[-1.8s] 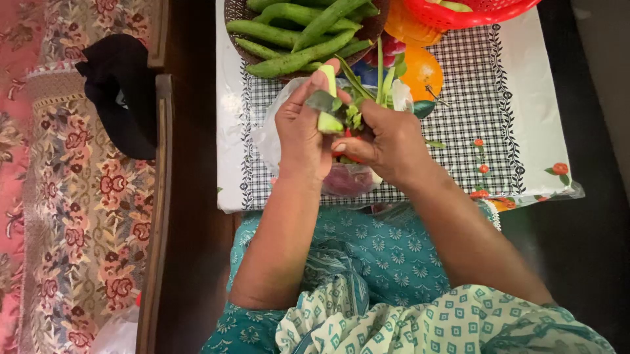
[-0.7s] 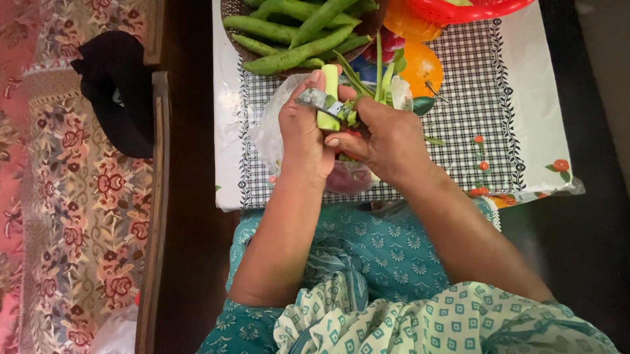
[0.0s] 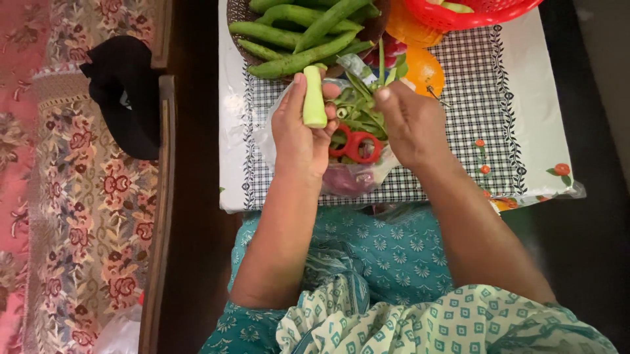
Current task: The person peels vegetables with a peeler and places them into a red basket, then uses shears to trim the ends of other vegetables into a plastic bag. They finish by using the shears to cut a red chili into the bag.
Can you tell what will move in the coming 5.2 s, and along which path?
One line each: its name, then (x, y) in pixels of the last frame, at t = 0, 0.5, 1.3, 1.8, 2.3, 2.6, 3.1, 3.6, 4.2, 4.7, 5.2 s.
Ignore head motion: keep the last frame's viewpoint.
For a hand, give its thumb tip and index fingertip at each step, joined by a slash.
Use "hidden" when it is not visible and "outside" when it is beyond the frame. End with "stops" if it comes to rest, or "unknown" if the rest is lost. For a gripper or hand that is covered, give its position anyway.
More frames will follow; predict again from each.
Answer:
short peeled gourd piece: (314, 97) (358, 79) outside stops
wooden-handled knife: (372, 87) (427, 83) (486, 80) (500, 74) stops
red peeler: (354, 146) (354, 146) (354, 146) (340, 145) (361, 109) (423, 78) (438, 89) (424, 77) (493, 42) (433, 75) (378, 113)
plastic bag of peels: (340, 148) (340, 148) (340, 148) (332, 139) (337, 133) (344, 131) (344, 131) (350, 135) (362, 116) (340, 132) (340, 137)
left hand: (298, 77)/(318, 73) (338, 56)/(359, 49) (331, 16)/(331, 20) (282, 113)/(275, 100) (289, 93)/(279, 75) (371, 73)/(376, 66) (375, 69)/(379, 67) (337, 130)/(323, 134) (287, 62)/(287, 57) (333, 187)/(330, 168) (309, 139)/(300, 128)
right hand: (381, 92)/(381, 108) (356, 121)/(368, 119) (431, 88)/(441, 79) (343, 160)/(343, 125) (375, 115)/(370, 107) (424, 93)/(424, 85) (434, 104)/(428, 87) (408, 96)/(428, 75) (463, 58)/(480, 36) (406, 85)/(411, 50) (375, 126)/(373, 108)

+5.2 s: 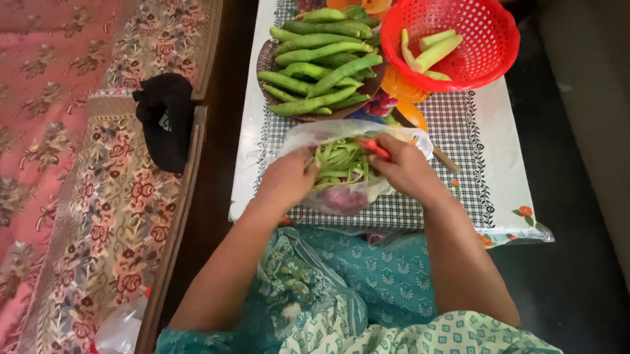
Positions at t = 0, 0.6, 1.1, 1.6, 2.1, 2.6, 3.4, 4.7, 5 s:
red peeler: (375, 148) (393, 130) (399, 143) (400, 141) (396, 133) (378, 134) (364, 103) (358, 151) (364, 129)
long green gourd: (313, 103) (313, 103) (266, 99) (358, 126) (355, 111) (321, 140) (346, 132) (290, 104) (320, 113)
left hand: (317, 165)/(311, 156) (283, 121)/(280, 100) (224, 81)/(223, 62) (327, 137)/(326, 127) (308, 115)/(315, 111) (299, 108)/(316, 107) (342, 118)/(346, 96) (268, 87)/(278, 73) (306, 96)/(315, 85)
right hand: (373, 160)/(372, 146) (382, 135)/(375, 123) (415, 121)/(374, 131) (384, 163)/(371, 136) (380, 151)/(376, 123) (387, 118)/(363, 125) (367, 110)/(373, 100) (368, 125)/(348, 142) (382, 113)/(360, 126)

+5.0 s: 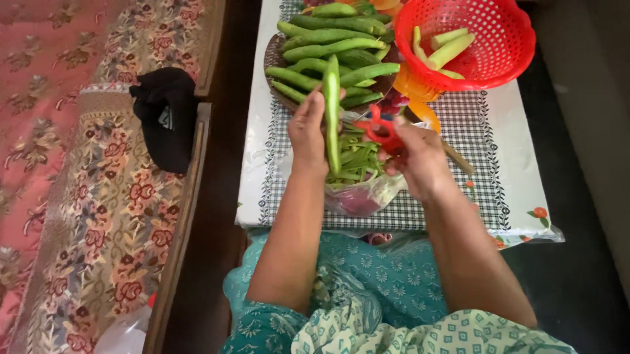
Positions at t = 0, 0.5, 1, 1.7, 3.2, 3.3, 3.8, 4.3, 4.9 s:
red peeler: (382, 133) (383, 107) (337, 151) (374, 156) (340, 173) (360, 158) (379, 110) (346, 136) (329, 176)
long green gourd: (332, 114) (357, 130) (321, 117) (301, 116) (281, 116) (293, 116) (345, 130) (338, 128) (267, 114)
left hand: (320, 96)/(327, 84) (352, 113)/(357, 98) (306, 98)/(311, 85) (279, 95)/(301, 93) (253, 100)/(264, 91) (268, 95)/(284, 91) (337, 107)/(342, 99) (327, 106)/(332, 98) (239, 101)/(249, 90)
right hand: (400, 117)/(375, 129) (391, 114)/(389, 102) (338, 159)/(341, 141) (383, 137)/(368, 156) (347, 174)/(341, 171) (373, 148)/(356, 152) (390, 118)/(383, 106) (351, 146)/(352, 130) (336, 181)/(338, 177)

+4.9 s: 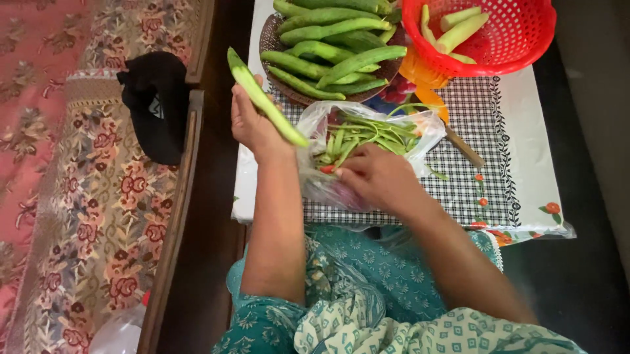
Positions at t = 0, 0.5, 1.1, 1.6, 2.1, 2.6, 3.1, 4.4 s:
red peeler: (332, 169) (370, 126) (339, 131) (338, 166) (374, 135) (378, 103) (344, 126) (331, 170)
long green gourd: (265, 101) (327, 114) (329, 117) (278, 104) (323, 110) (340, 120) (333, 118) (355, 132)
left hand: (235, 88)/(245, 75) (320, 86)/(331, 82) (316, 93)/(321, 86) (253, 85)/(263, 78) (308, 84)/(320, 73) (330, 93)/(341, 84) (324, 92)/(328, 82) (354, 144)/(347, 129)
right hand: (339, 174)/(341, 170) (384, 116)/(365, 117) (347, 141)/(343, 126) (346, 169)/(340, 164) (392, 114)/(369, 131) (390, 110)/(382, 103) (351, 140)/(350, 122) (338, 179)/(332, 167)

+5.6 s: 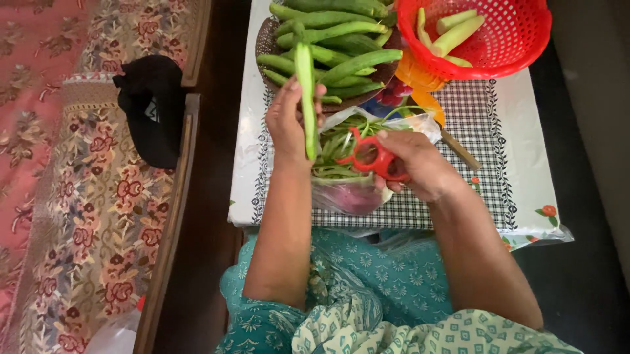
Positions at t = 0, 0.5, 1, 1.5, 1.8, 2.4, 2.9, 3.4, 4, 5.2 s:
red peeler: (373, 156) (382, 96) (341, 128) (330, 153) (331, 166) (374, 102) (356, 117) (342, 138) (328, 154) (360, 122)
long green gourd: (307, 94) (346, 116) (334, 108) (309, 105) (275, 97) (349, 125) (344, 136) (329, 134) (313, 132) (323, 129)
left hand: (297, 86)/(305, 72) (343, 107)/(348, 95) (327, 98)/(328, 87) (301, 94)/(293, 80) (262, 87)/(264, 73) (349, 103)/(357, 96) (334, 106)/(345, 103) (318, 98)/(325, 95) (296, 83)/(305, 81) (303, 80)/(322, 74)
right hand: (381, 131)/(362, 154) (396, 110)/(388, 97) (346, 143)/(346, 124) (331, 162)/(330, 144) (339, 173)/(329, 166) (384, 113)/(384, 96) (362, 131)/(363, 110) (342, 151)/(344, 130) (330, 168)/(330, 150) (374, 129)/(363, 124)

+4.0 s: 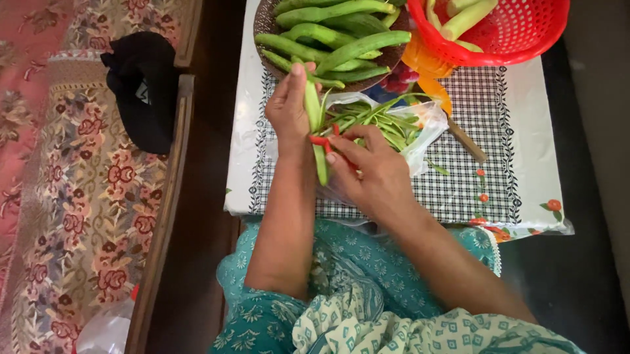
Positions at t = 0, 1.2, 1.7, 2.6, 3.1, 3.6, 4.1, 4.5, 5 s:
red peeler: (330, 143) (363, 110) (344, 122) (377, 116) (352, 105) (332, 132) (330, 157) (364, 139) (364, 123)
long green gourd: (314, 120) (324, 117) (329, 120) (315, 112) (337, 119) (317, 115) (278, 106) (274, 106) (311, 108)
left hand: (297, 66)/(306, 65) (305, 63)/(324, 58) (315, 71)/(317, 62) (293, 59)/(312, 50) (325, 65)/(329, 52) (299, 64)/(316, 64) (234, 62)/(254, 53) (226, 64)/(258, 40) (274, 58)/(288, 47)
right hand: (331, 158)/(332, 138) (378, 117)/(367, 111) (348, 137)/(350, 117) (391, 113)/(375, 112) (358, 123)/(360, 104) (336, 148)/(336, 129) (328, 175)/(324, 157) (376, 130)/(371, 149) (379, 124)/(369, 117)

